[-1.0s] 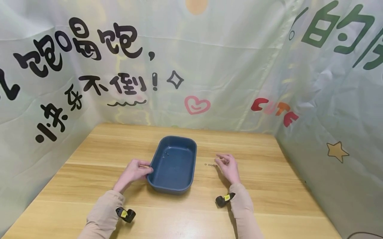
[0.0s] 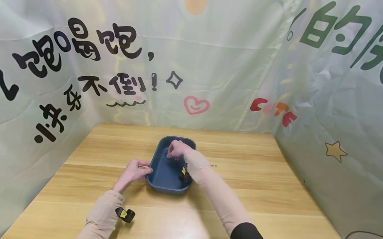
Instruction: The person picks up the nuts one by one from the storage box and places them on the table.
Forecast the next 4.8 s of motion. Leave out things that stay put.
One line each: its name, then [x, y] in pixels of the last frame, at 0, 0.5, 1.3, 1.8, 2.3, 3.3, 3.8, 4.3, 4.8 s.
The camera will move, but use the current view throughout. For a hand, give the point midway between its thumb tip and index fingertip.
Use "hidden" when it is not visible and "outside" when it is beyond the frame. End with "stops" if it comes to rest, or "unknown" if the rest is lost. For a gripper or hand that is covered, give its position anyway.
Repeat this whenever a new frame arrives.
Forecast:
small metal nut: [165, 157] hidden hidden [161, 162] [163, 159] [178, 154] [196, 154] [212, 158] [216, 159]
right hand: [171, 157] [166, 158] [166, 157] [163, 161] [165, 160] [180, 154] [199, 154] [216, 158] [220, 159]

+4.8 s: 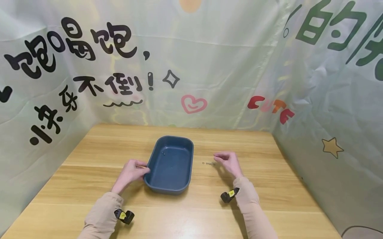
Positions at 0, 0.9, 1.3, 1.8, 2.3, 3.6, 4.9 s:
small metal nut: [214, 157] [216, 162] [217, 164] [217, 164] [217, 165] [217, 165] hidden
right hand: [218, 157] [220, 162] [220, 163] [220, 164] [221, 165] [220, 165] [180, 146]

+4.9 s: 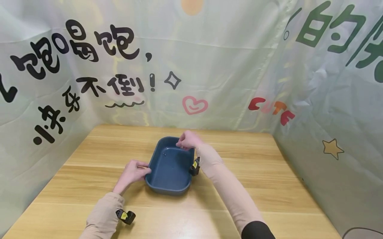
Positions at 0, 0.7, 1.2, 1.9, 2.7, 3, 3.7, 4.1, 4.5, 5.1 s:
small metal nut: [165, 155] [165, 155] [164, 155] [164, 156] [166, 156] [166, 156] [167, 153] [168, 151] [170, 150] [174, 150]
right hand: [181, 147] [170, 153] [167, 156] [168, 155] [169, 155] [169, 155] [169, 153] [171, 151] [173, 151] [177, 151]

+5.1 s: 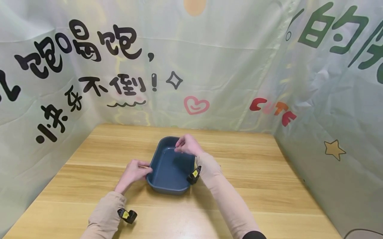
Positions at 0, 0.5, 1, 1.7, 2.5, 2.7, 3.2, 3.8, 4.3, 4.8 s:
small metal nut: [175, 150] [180, 150] [191, 150] [207, 154] [220, 161] [221, 163] [221, 166] stops
right hand: [178, 151] [184, 151] [194, 151] [211, 155] [225, 161] [226, 163] [226, 166] stops

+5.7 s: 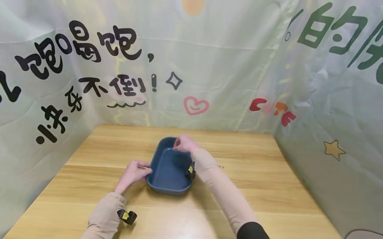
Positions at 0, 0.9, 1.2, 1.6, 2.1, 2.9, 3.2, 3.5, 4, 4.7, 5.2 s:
small metal nut: hidden hidden hidden hidden [164, 155] [165, 154] [166, 153] [169, 154] [174, 154] [184, 155] [202, 158]
right hand: [177, 150] [167, 154] [167, 154] [168, 155] [167, 154] [168, 154] [168, 154] [172, 154] [177, 155] [187, 156] [205, 158]

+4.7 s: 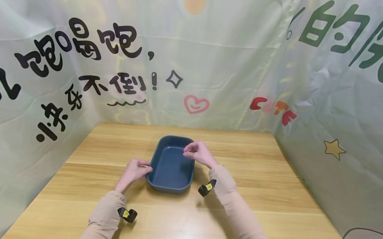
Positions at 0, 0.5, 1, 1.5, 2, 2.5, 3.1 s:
small metal nut: [184, 154] [202, 157] [220, 163] [224, 165] stops
right hand: [187, 155] [205, 157] [224, 163] [229, 166] stops

